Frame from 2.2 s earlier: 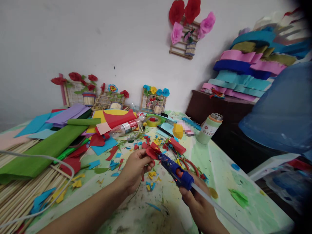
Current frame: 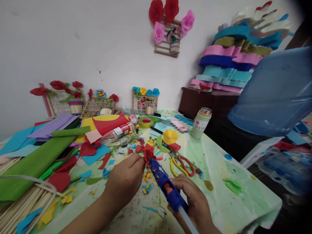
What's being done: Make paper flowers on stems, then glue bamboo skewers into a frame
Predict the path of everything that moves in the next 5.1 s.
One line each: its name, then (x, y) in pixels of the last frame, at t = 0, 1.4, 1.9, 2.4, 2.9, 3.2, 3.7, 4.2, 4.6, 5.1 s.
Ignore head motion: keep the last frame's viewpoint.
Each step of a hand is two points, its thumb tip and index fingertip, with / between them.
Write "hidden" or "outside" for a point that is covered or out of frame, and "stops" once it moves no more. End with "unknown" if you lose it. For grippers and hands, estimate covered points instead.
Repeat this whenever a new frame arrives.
blue hot glue gun: (166, 185) (182, 158) stops
stem with red and yellow paper flowers: (149, 153) (138, 150) (143, 147) (148, 155) (148, 153) (149, 155) (148, 153) (140, 149) (138, 148) (141, 153)
left hand: (142, 164)/(144, 166) (140, 154)/(137, 152) (140, 152)/(142, 153) (145, 154)/(142, 156) (145, 154)/(141, 160) (146, 158)/(142, 159) (147, 157)/(146, 157) (140, 153)/(141, 146) (139, 152)/(140, 147) (143, 154)/(141, 149)
right hand: (170, 202)/(169, 192) (136, 171)/(133, 151) (138, 154)/(139, 153) (139, 169)/(138, 150) (142, 173)/(138, 148) (140, 176)/(139, 145) (142, 168)/(142, 147) (141, 156)/(142, 149) (144, 154)/(145, 149) (148, 154)/(148, 159)

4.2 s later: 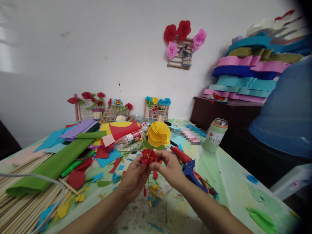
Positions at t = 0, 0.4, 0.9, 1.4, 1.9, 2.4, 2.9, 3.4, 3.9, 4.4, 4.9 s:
stem with red and yellow paper flowers: (149, 157) (147, 155) (149, 161) (153, 163) (145, 153) (143, 151) (150, 155) (152, 158) (147, 153) (151, 156) (148, 155)
left hand: (148, 161)/(150, 153) (148, 160)/(148, 154) (151, 162)/(150, 157) (154, 165)/(153, 160) (144, 155)/(143, 152) (144, 155)/(140, 146) (150, 160)/(146, 147) (151, 162)/(149, 149) (149, 159)/(146, 149) (150, 161)/(150, 151) (149, 159)/(146, 149)
right hand: (149, 164)/(151, 157) (152, 162)/(153, 157) (156, 162)/(155, 168) (155, 163)/(156, 169) (157, 161)/(155, 164) (175, 157)/(171, 159) (152, 169)/(150, 164) (156, 173)/(151, 174) (154, 174)/(153, 176) (156, 169)/(151, 170) (154, 169)/(154, 172)

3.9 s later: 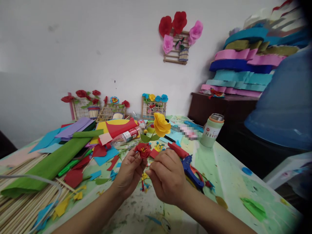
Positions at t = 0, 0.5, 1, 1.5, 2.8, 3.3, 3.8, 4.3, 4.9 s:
stem with red and yellow paper flowers: (143, 150) (147, 153) (144, 152) (143, 151) (141, 149) (148, 155) (149, 158) (147, 156) (139, 147)
left hand: (145, 156)/(142, 146) (146, 158)/(147, 148) (145, 155)/(143, 145) (142, 155)/(140, 144) (141, 153)/(138, 144) (146, 159)/(142, 148) (146, 160)/(144, 150) (146, 158)/(142, 148) (139, 152)/(138, 147)
right hand: (150, 170)/(149, 172) (152, 165)/(147, 166) (150, 166)/(149, 168) (156, 156)/(153, 158) (158, 151)/(159, 160) (152, 160)/(152, 163) (153, 160)/(155, 163) (156, 159)/(155, 163) (155, 151)/(156, 156)

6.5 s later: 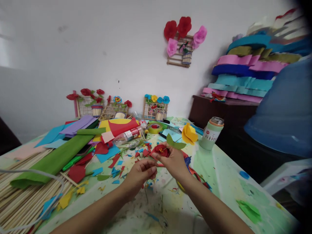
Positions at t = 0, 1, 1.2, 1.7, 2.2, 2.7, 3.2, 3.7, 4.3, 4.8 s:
stem with red and yellow paper flowers: (161, 151) (155, 150) (154, 151) (149, 138) (162, 153) (167, 154) (165, 155) (165, 156) stops
left hand: (156, 166)/(156, 166) (152, 162)/(153, 165) (152, 163)/(154, 168) (142, 162)/(144, 167) (146, 178)/(148, 185) (146, 176)/(143, 182) (146, 179)/(142, 190) (145, 177)/(139, 196) (144, 177)/(144, 186) unknown
right hand: (152, 154)/(156, 151) (151, 152)/(148, 157) (151, 153)/(149, 158) (164, 158)/(163, 157) (149, 171)/(148, 173) (155, 169)/(154, 178) (153, 172)/(151, 181) (152, 171)/(151, 182) (151, 172)/(151, 184) (152, 174)/(152, 184)

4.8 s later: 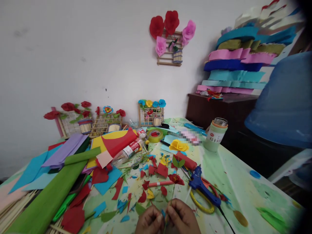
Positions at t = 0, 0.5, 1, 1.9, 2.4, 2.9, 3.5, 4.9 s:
stem with red and yellow paper flowers: (176, 179) (177, 179) (178, 178) (177, 179) (176, 180) (177, 180) (163, 174) (167, 177)
right hand: (168, 206)/(169, 217) (168, 207)/(168, 218) (167, 206)/(170, 217) (168, 206)/(169, 217) (167, 206)/(168, 218) (168, 207)/(169, 219) (170, 207)/(168, 217) (164, 222)/(163, 229)

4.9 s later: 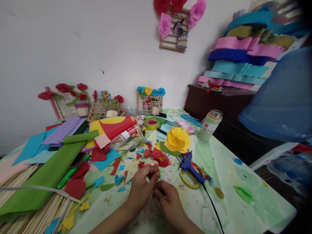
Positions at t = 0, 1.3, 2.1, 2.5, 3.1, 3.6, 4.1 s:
stem with red and yellow paper flowers: (161, 158) (126, 156) (122, 156) (125, 162) (125, 159) (127, 161) (129, 162)
left hand: (158, 173)/(159, 175) (132, 177)/(129, 176) (127, 176)/(125, 176) (129, 179)/(128, 178) (131, 181)/(129, 180) (133, 182)/(132, 182) (135, 184)/(132, 184)
right hand: (155, 191)/(154, 196) (149, 180)/(146, 186) (138, 183)/(137, 184) (136, 187)/(137, 185) (137, 181)/(140, 181) (141, 177)/(140, 175) (142, 173)/(143, 170)

